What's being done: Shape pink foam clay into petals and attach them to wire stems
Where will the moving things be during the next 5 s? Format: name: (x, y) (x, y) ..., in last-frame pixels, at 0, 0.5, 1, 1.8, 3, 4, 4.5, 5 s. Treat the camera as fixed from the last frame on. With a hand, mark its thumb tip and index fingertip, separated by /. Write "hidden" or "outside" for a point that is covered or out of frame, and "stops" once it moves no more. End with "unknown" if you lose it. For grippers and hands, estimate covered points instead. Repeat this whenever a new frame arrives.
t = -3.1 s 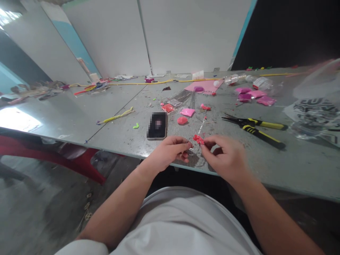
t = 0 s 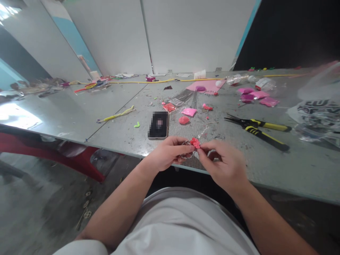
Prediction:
looped wire stem with small red-pink clay petal: (195, 144) (196, 145) (196, 147) (195, 146) (197, 151) (193, 150) (183, 140) (186, 144)
left hand: (199, 149)/(193, 153) (200, 151)/(195, 154) (200, 153)/(195, 156) (199, 153)/(194, 156) (201, 158)/(193, 166) (196, 156)/(188, 159) (179, 140)/(175, 144) (169, 134)/(167, 138)
right hand: (200, 150)/(198, 152) (197, 150)/(196, 151) (197, 150)/(197, 153) (197, 149)/(197, 151) (202, 157)/(199, 160) (211, 145)/(210, 142) (200, 144)/(199, 152) (204, 143)/(204, 152)

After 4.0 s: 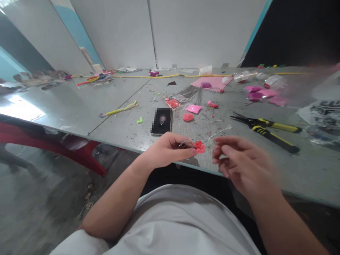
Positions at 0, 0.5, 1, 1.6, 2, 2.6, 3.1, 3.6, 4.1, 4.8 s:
looped wire stem with small red-pink clay petal: (200, 147) (189, 137) (191, 141) (201, 138) stops
looped wire stem with curved red-pink clay petal: (213, 106) (213, 106) (213, 106) (213, 106) (213, 102) (217, 94) (192, 105) (193, 101) (184, 96) (188, 95)
left hand: (202, 154)/(193, 157) (184, 137)/(180, 141) (174, 130)/(171, 135) (161, 119)/(159, 125) (200, 93)/(195, 101) (182, 90)/(180, 96) (185, 88)/(186, 95) (183, 84)/(183, 91) (178, 79)/(179, 88) (179, 81)/(179, 86)
right hand: (219, 144)/(217, 140) (206, 142)/(204, 150) (209, 141)/(209, 150) (218, 139)/(220, 148) (214, 107)/(222, 115) (225, 104)/(226, 105) (205, 110)/(206, 114) (208, 109)/(209, 108) (205, 109)/(212, 111) (219, 94)/(216, 103)

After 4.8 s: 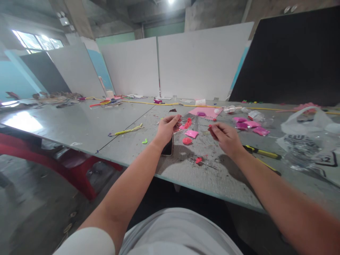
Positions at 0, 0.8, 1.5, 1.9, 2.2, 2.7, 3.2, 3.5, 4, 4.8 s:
looped wire stem with curved red-pink clay petal: (188, 125) (196, 133) (195, 135) (195, 137) (195, 135) (198, 132) (205, 123) (205, 125) (196, 132) (188, 124)
left hand: (181, 115)/(180, 117) (191, 125)/(188, 125) (192, 128)/(191, 128) (191, 130)/(190, 130) (191, 129)/(191, 127) (185, 119)/(186, 121) (181, 116)/(183, 120) (183, 118)/(184, 122) (189, 121)/(190, 126) (186, 119)/(183, 122)
right hand: (211, 126)/(209, 132) (203, 132)/(202, 132) (202, 135)/(200, 137) (202, 136)/(201, 138) (201, 137)/(200, 137) (200, 136)/(202, 138) (202, 131)/(204, 131) (202, 132)/(204, 133) (197, 138)/(199, 137) (211, 126)/(213, 129)

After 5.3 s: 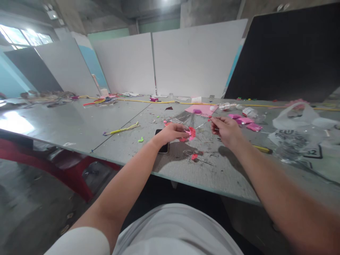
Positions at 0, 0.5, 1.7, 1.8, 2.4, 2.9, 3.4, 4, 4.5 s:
looped wire stem with curved red-pink clay petal: (192, 132) (191, 140) (210, 139) (210, 139) (210, 139) (200, 145) (199, 146) (197, 144) (198, 139)
left hand: (190, 135)/(189, 132) (189, 143)/(189, 141) (190, 145)/(191, 140) (191, 145)/(191, 140) (191, 145)/(190, 140) (200, 141)/(201, 136) (200, 143)/(198, 142) (199, 141)/(198, 139) (196, 131)/(195, 132)
right hand: (209, 117)/(212, 124) (204, 121)/(207, 127) (213, 117)/(215, 121) (213, 118)/(215, 121) (215, 119)/(218, 122) (205, 119)/(208, 124) (203, 120)/(206, 124) (205, 120)/(208, 124) (208, 119)/(211, 124)

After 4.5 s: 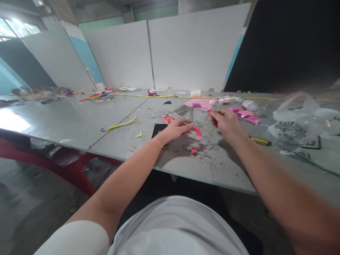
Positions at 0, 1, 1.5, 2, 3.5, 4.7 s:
lump of red-pink foam clay: hidden (183, 130) (188, 125) (189, 126) (183, 133) (183, 136)
left hand: (195, 124)/(194, 126) (185, 132)/(185, 129) (194, 128)/(192, 125) (193, 125)/(191, 125) (188, 138)/(189, 136) (192, 130)/(189, 132)
right hand: (208, 112)/(211, 117) (209, 120)/(207, 122) (193, 128)/(192, 129) (192, 128)/(192, 130) (194, 125)/(196, 129) (189, 129)/(190, 127)

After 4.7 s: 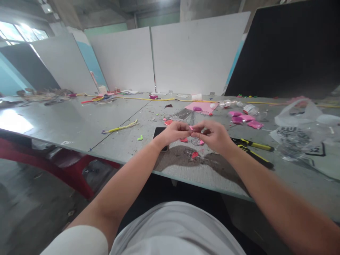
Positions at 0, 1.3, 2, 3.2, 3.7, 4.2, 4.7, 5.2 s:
left hand: (193, 134)/(190, 136) (183, 132)/(186, 131) (182, 137)/(183, 133) (181, 139)/(184, 135) (182, 139)/(184, 135) (182, 137)/(183, 132) (171, 135)/(165, 125) (169, 138)/(165, 123)
right hand: (190, 134)/(192, 131) (195, 127)/(196, 128) (195, 130)/(198, 133) (212, 147)/(213, 150) (208, 148)/(214, 149) (210, 145)/(212, 148) stops

